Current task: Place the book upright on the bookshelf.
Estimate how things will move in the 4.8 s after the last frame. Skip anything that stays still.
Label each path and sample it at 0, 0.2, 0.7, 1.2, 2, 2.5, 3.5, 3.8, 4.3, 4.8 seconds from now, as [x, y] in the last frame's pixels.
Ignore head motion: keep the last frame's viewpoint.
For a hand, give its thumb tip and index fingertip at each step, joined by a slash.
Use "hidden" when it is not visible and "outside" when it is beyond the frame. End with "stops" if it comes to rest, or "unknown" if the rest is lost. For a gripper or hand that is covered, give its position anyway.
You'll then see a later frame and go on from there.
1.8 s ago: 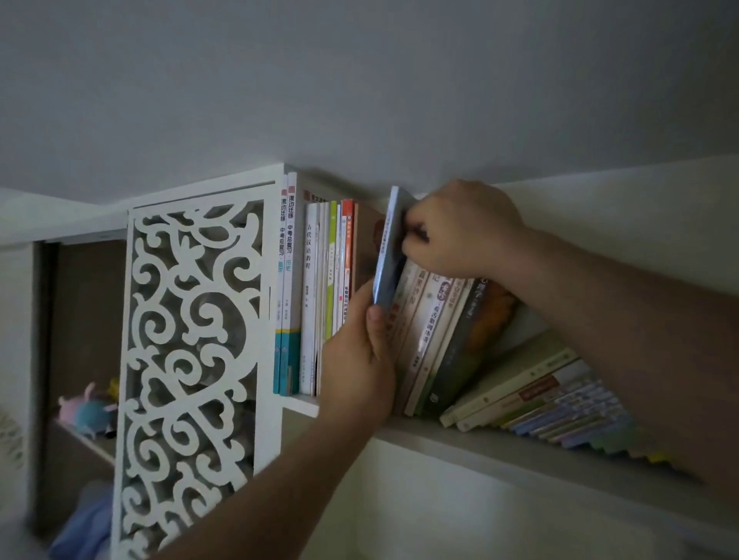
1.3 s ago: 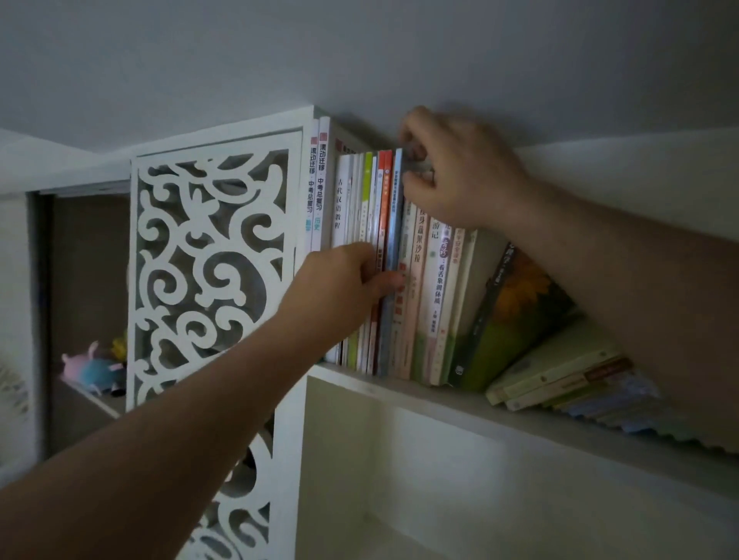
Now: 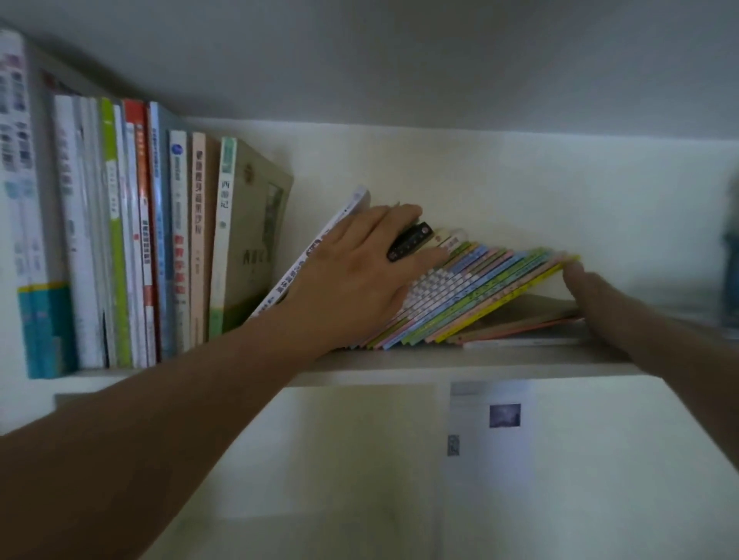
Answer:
row of assorted books: [416, 294] [420, 296] [294, 290] [301, 297] [279, 249] [294, 272] stops
thin red-spined booklets: [520, 327] [526, 315] [407, 307] [386, 240] [402, 256] [401, 281] stops
left hand: [404, 271]/[431, 244] [401, 273]/[427, 254] [280, 128]/[292, 85] [376, 176]/[339, 187] [388, 305]/[392, 237] outside/[532, 505] outside outside outside outside
right hand: [568, 253]/[574, 281] [554, 254]/[566, 261] [308, 173]/[339, 101] [314, 287]/[396, 185] [375, 333]/[395, 262] [613, 520]/[568, 457] outside outside outside outside

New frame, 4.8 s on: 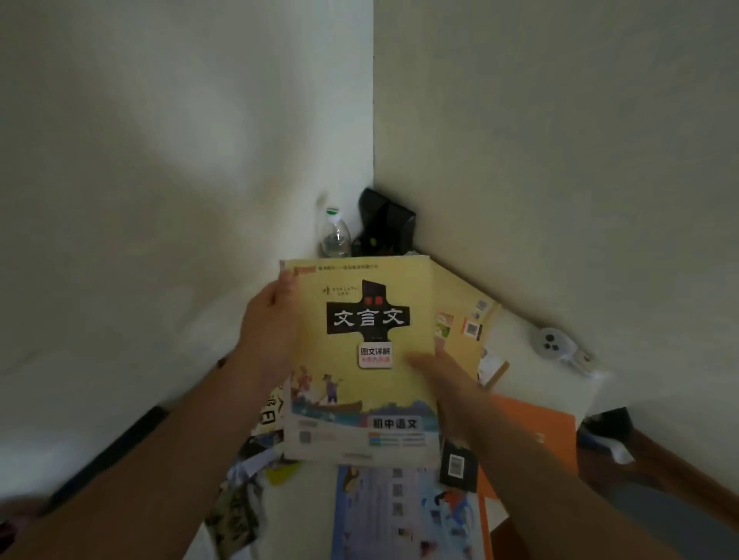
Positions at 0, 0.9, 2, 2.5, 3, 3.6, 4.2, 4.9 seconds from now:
large yellow textbook with black cross title: [361, 358] [330, 427] hidden hidden hidden hidden hidden hidden
left hand: [286, 268]/[313, 288] [321, 482]/[312, 442] unknown
right hand: [393, 365]/[394, 343] [346, 461]/[368, 382] unknown

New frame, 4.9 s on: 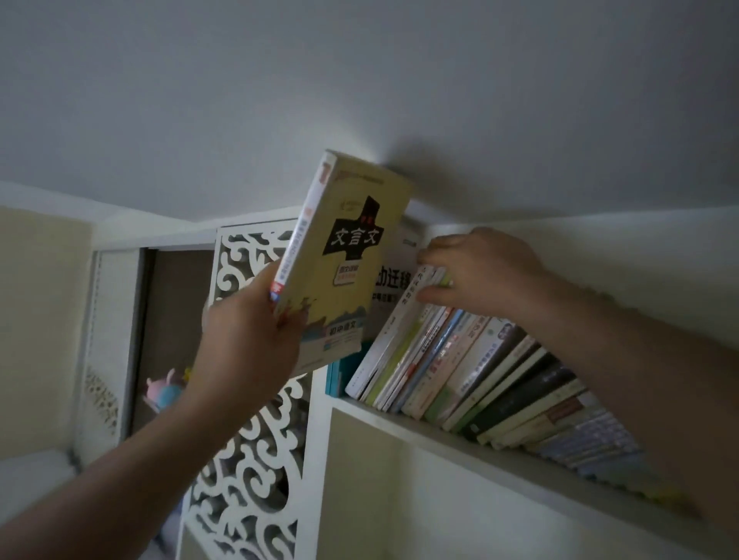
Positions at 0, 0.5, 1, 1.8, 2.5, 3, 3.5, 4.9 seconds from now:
thin light-blue book: [431, 356] [440, 352] [447, 353] [444, 346] [386, 383] stops
large yellow textbook with black cross title: [343, 266] [393, 276] [401, 279] [435, 286] [418, 273] [297, 386] [285, 386] [346, 243]
row of assorted books: [508, 381] [527, 383] [517, 373] [460, 352] [460, 355] hidden hidden [421, 396]
left hand: [299, 311]/[296, 261] [380, 310]/[373, 281] [386, 308]/[387, 315] [407, 309]/[422, 302] [387, 318]/[402, 301] unknown
right hand: [408, 295]/[409, 257] [409, 298]/[415, 265] [428, 304]/[419, 255] [448, 288]/[445, 222] [481, 257]/[464, 242] [315, 219]/[317, 225] [295, 227]/[289, 232] [366, 253]/[382, 223]

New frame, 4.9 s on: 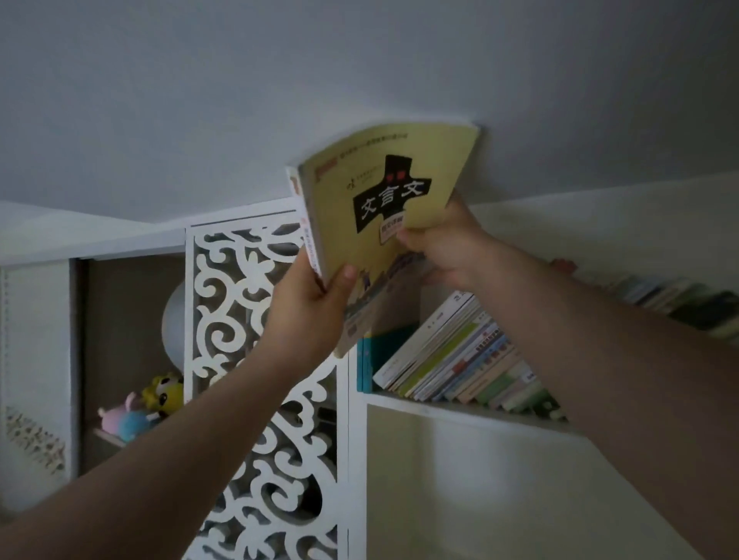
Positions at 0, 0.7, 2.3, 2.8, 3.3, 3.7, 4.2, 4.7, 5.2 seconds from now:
thin light-blue book: [466, 361] [466, 361] [466, 361] [466, 361] [576, 321] [568, 325] [452, 303] [435, 293] [435, 293]
large yellow textbook with black cross title: [375, 231] [423, 266] [378, 287] stops
row of assorted books: [502, 375] [608, 321] [604, 360] [604, 360] [626, 357] [652, 360] [516, 322] [501, 322] [496, 337]
thin red-spined booklets: hidden hidden hidden hidden outside outside [674, 295] [676, 400] [641, 285]
left hand: [351, 264]/[351, 238] [403, 270]/[394, 234] unknown
right hand: [394, 240]/[405, 208] [449, 320]/[447, 296] unknown

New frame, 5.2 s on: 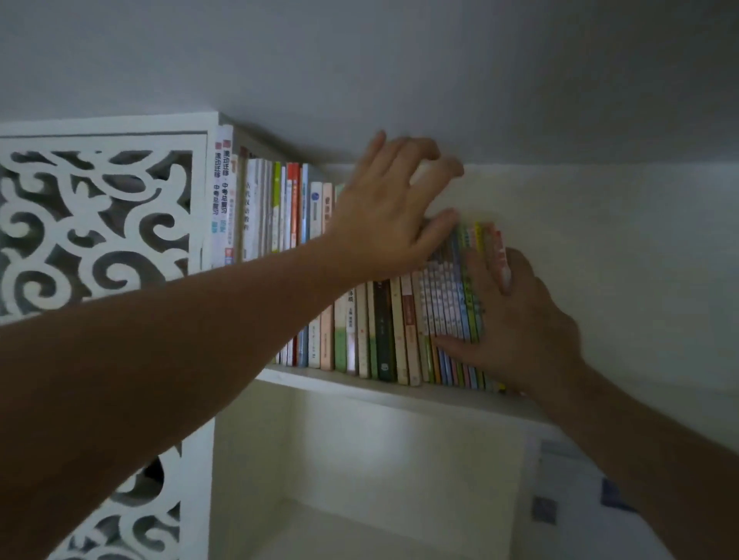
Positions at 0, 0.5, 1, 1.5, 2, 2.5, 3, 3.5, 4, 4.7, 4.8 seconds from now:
row of assorted books: [387, 306] [383, 277] [414, 275] stops
thin red-spined booklets: [499, 260] [502, 270] [507, 306] stops
left hand: [448, 212]/[440, 176] [434, 308]/[427, 240] [359, 373]/[372, 308] [347, 466]/[345, 371] outside outside outside outside outside outside outside
right hand: [433, 344]/[473, 244] [440, 366]/[471, 264] [479, 378]/[485, 318] [437, 469]/[468, 382] outside outside unknown

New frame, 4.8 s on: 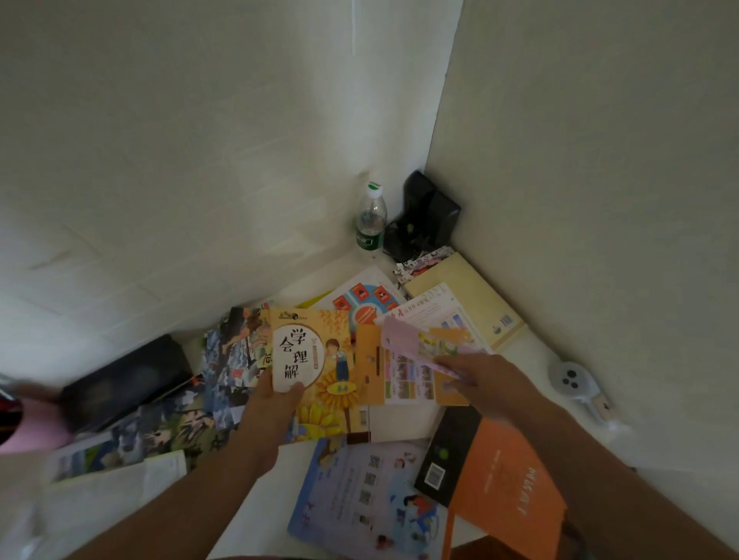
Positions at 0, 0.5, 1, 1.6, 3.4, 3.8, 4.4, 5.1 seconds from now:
small orange-yellow book with sunflower cover: [320, 373] [324, 390] [343, 311] [304, 354] hidden hidden hidden hidden
small purple book: [421, 350] [441, 335] [415, 376] [365, 390] hidden hidden hidden hidden
left hand: [299, 381]/[286, 361] [313, 411]/[300, 377] [321, 332]/[322, 310] [338, 397]/[330, 372] unknown
right hand: [450, 376]/[434, 353] [461, 358]/[457, 337] [426, 337]/[422, 317] [414, 319]/[432, 304] unknown

